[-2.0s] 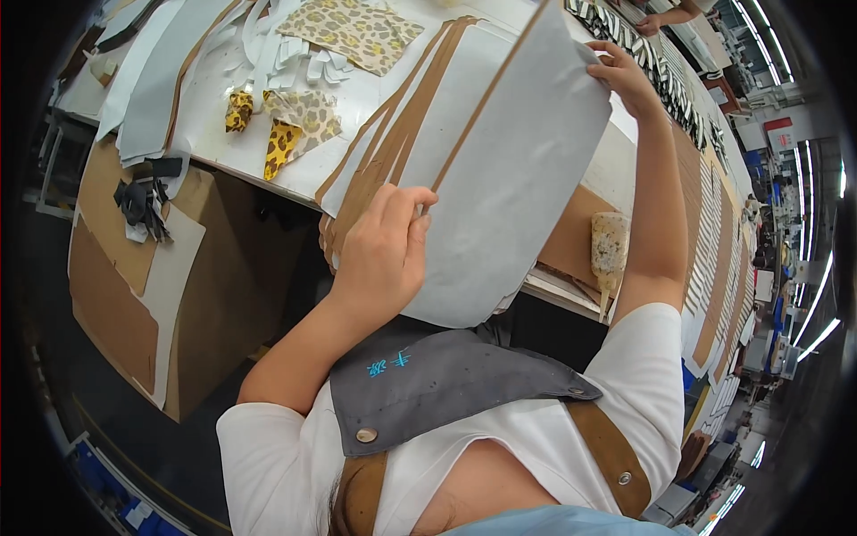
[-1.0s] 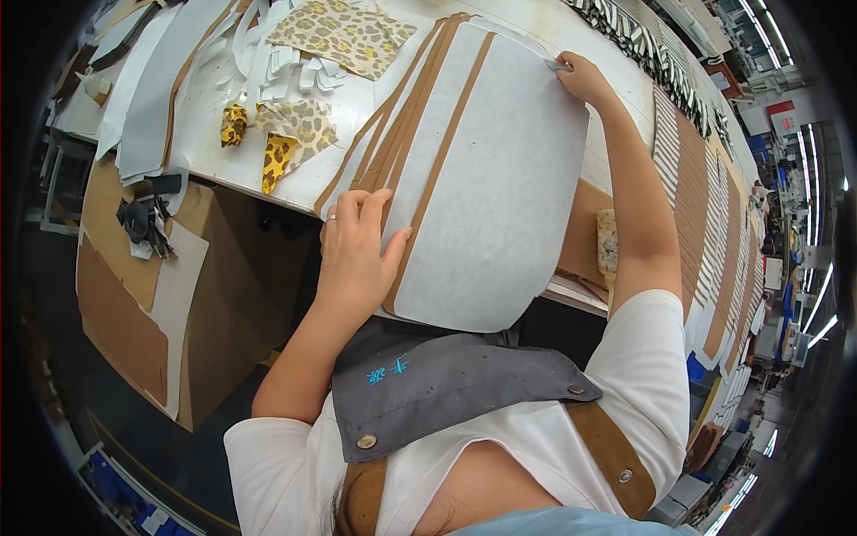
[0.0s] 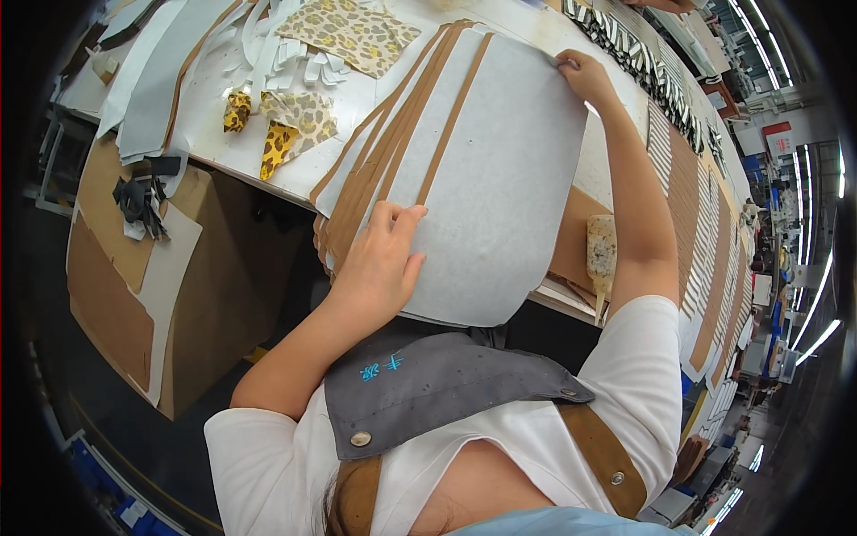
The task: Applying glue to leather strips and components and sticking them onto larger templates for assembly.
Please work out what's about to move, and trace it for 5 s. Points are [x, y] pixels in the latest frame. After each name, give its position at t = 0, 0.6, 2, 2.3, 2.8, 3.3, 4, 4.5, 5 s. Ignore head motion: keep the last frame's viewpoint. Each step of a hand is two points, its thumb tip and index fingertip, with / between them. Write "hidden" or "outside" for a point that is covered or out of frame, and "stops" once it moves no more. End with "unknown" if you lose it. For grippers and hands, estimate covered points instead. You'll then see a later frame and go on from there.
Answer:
large white template sheet with brown edge: [495, 181] [490, 184] [526, 188] [532, 185] [527, 185] [526, 184] [532, 177] stops
large white template sheet with brown edge: [422, 147] [422, 147] [457, 170] [468, 164] [462, 164] [461, 159] [475, 142] stops
glue squeeze bottle: [601, 249] [601, 249] [601, 249] [601, 249] [601, 249] [601, 249] [601, 249] [643, 242] [683, 160]
left hand: [417, 255]/[420, 214] [397, 230]/[383, 185] [426, 230]/[436, 213] [433, 233]/[444, 225] [428, 231]/[437, 221] [430, 230]/[439, 221] [468, 245]/[474, 217] [446, 248]/[460, 226] [433, 275]/[445, 258]
right hand: [562, 67]/[556, 58] [524, 67]/[530, 57] [561, 71]/[549, 59] [563, 67]/[552, 54] [559, 70]/[549, 57] [560, 69]/[548, 55] [625, 227]/[630, 228] [633, 237]/[616, 235] [699, 174]/[671, 154]

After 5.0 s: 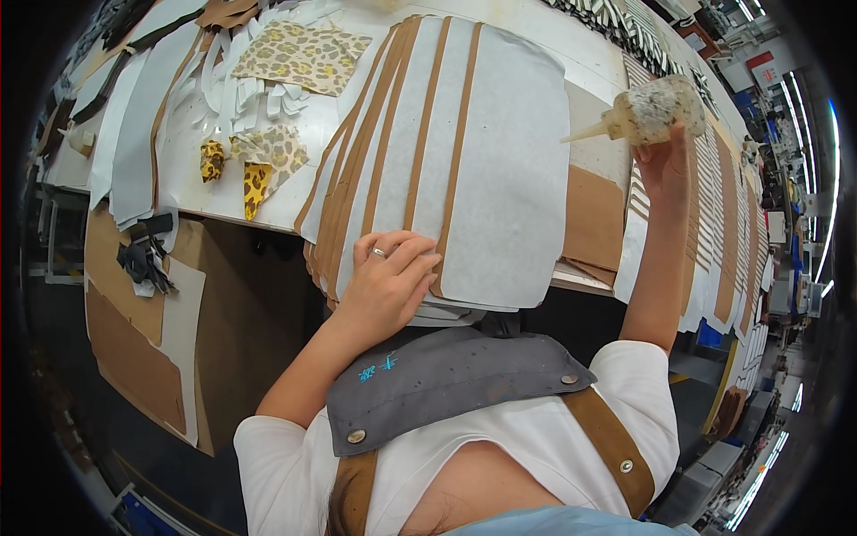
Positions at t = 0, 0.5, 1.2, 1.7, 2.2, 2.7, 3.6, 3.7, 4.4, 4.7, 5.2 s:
glue squeeze bottle: [653, 113] [620, 54] [562, 13] [533, 12] [501, 16] [499, 18] [711, 212] [718, 249] [703, 277] [682, 270] [680, 313]
stack of brown leather pieces: [593, 222] [593, 222] [593, 222] [593, 222] [593, 222] [593, 222] [593, 222] [593, 222] [595, 225] [608, 242] [604, 270]
left hand: [427, 278]/[435, 260] [400, 254]/[401, 239] [383, 215]/[387, 189] [445, 243]/[453, 215] [443, 247]/[450, 218] [444, 259]/[452, 222] [577, 197]/[579, 167] [575, 194]/[573, 157] [567, 195]/[583, 189] [585, 207]/[601, 208] [646, 249]/[653, 242]
right hand: [683, 121]/[650, 105] [653, 54]/[625, 50] [581, 3]/[568, 8] outside outside outside [727, 219]/[704, 194] [732, 257]/[713, 229] [711, 288]/[699, 263] [680, 266]/[656, 245] [670, 317]/[664, 293]

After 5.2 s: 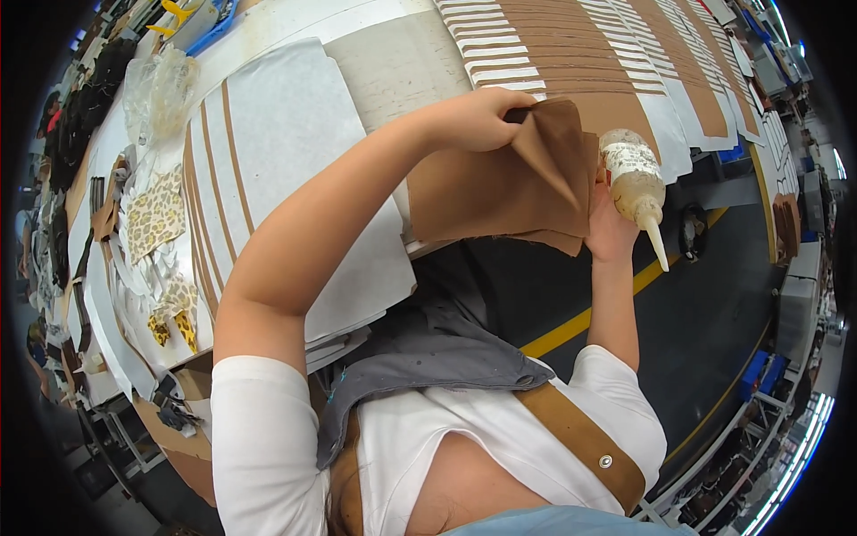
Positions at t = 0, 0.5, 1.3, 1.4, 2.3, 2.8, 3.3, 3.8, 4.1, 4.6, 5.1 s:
glue squeeze bottle: [632, 177] [628, 167] [627, 156] [625, 150] [637, 96] [627, 94] [605, 84] [526, 93] [534, 90] [517, 79] [451, 103]
stack of brown leather pieces: [506, 185] [510, 190] [503, 180] [501, 183] [495, 185] [489, 189] stops
left hand: [528, 133]/[541, 114] [544, 146]/[541, 125] [435, 169]/[412, 116] [428, 172]/[407, 120] [485, 214]/[475, 194] [492, 267]/[488, 244] [455, 207]/[451, 175] [455, 189]/[446, 165] [461, 205]/[452, 176] [465, 256]/[454, 210] [464, 246]/[446, 202]
right hand: [636, 182]/[611, 157] [647, 168]/[616, 152] [654, 156]/[619, 139] [651, 149]/[614, 131] [682, 96]/[644, 80] [670, 97]/[636, 76] [644, 89]/[611, 65] [564, 63]/[516, 75] [573, 64]/[527, 74] [539, 78]/[524, 59] [453, 104]/[458, 58]

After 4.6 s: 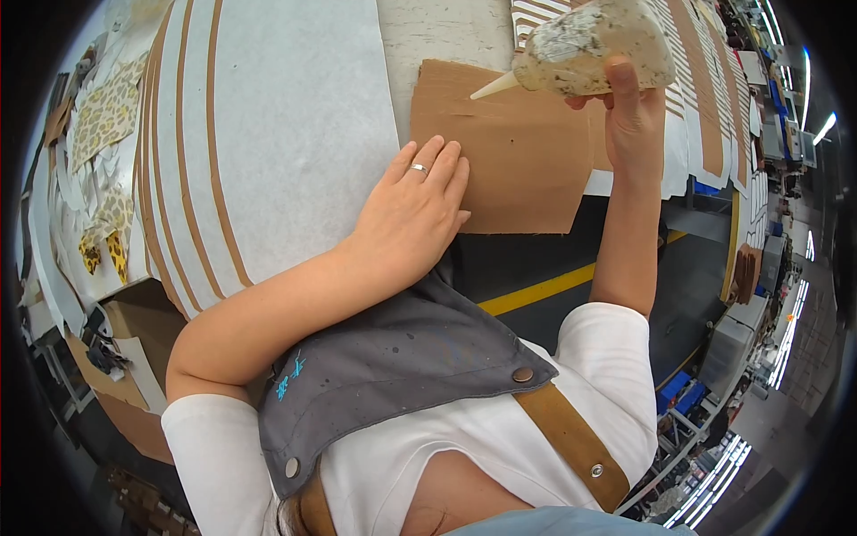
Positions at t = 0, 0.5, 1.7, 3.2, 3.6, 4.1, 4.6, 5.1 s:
glue squeeze bottle: [589, 50] [512, 42] [526, 47] [509, 48] [553, 65] [607, 90] [654, 123] [727, 132]
left hand: [458, 212]/[460, 158] [460, 200]/[454, 147] [460, 216]/[449, 152] [468, 199]/[455, 145] [463, 198]/[449, 145] [451, 200]/[443, 147] stops
right hand: [622, 60]/[597, 34] [519, 44]/[539, 2] [511, 76]/outside [492, 71]/[536, 5] [531, 83]/[587, 26] [589, 96]/[644, 63] [636, 126]/[684, 109] [765, 160]/[735, 123]

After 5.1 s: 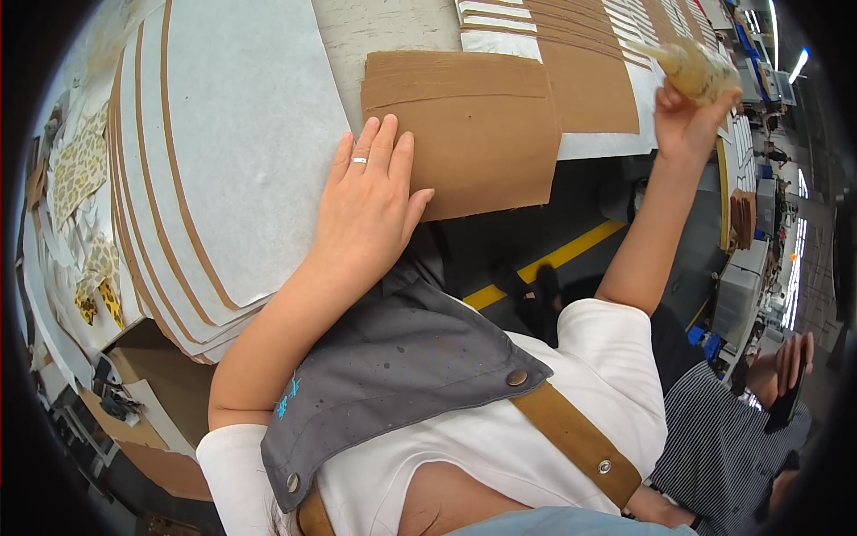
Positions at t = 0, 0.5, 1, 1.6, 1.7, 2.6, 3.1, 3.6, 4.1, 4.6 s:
glue squeeze bottle: [694, 71] [496, 9] [418, 16] [410, 18] [410, 19] [517, 30] [585, 49] [659, 66] [437, 1] [402, 9]
right hand: [739, 92]/[701, 61] outside [393, 43]/outside [379, 61]/outside [383, 66]/outside [490, 62]/outside [567, 60]/[621, 24] [653, 52]/[685, 48] [407, 21]/outside [375, 44]/outside

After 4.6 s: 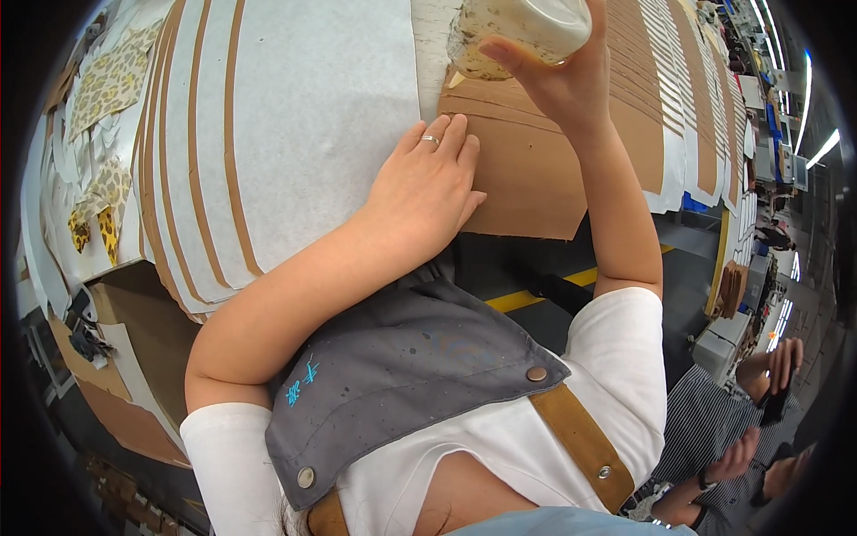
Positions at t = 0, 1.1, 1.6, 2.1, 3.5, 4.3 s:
glue squeeze bottle: [516, 31] [615, 81] [653, 107] [789, 190] outside outside
right hand: [477, 52]/outside [589, 88]/[655, 54] [640, 109]/[685, 99] [795, 220]/[795, 182] unknown

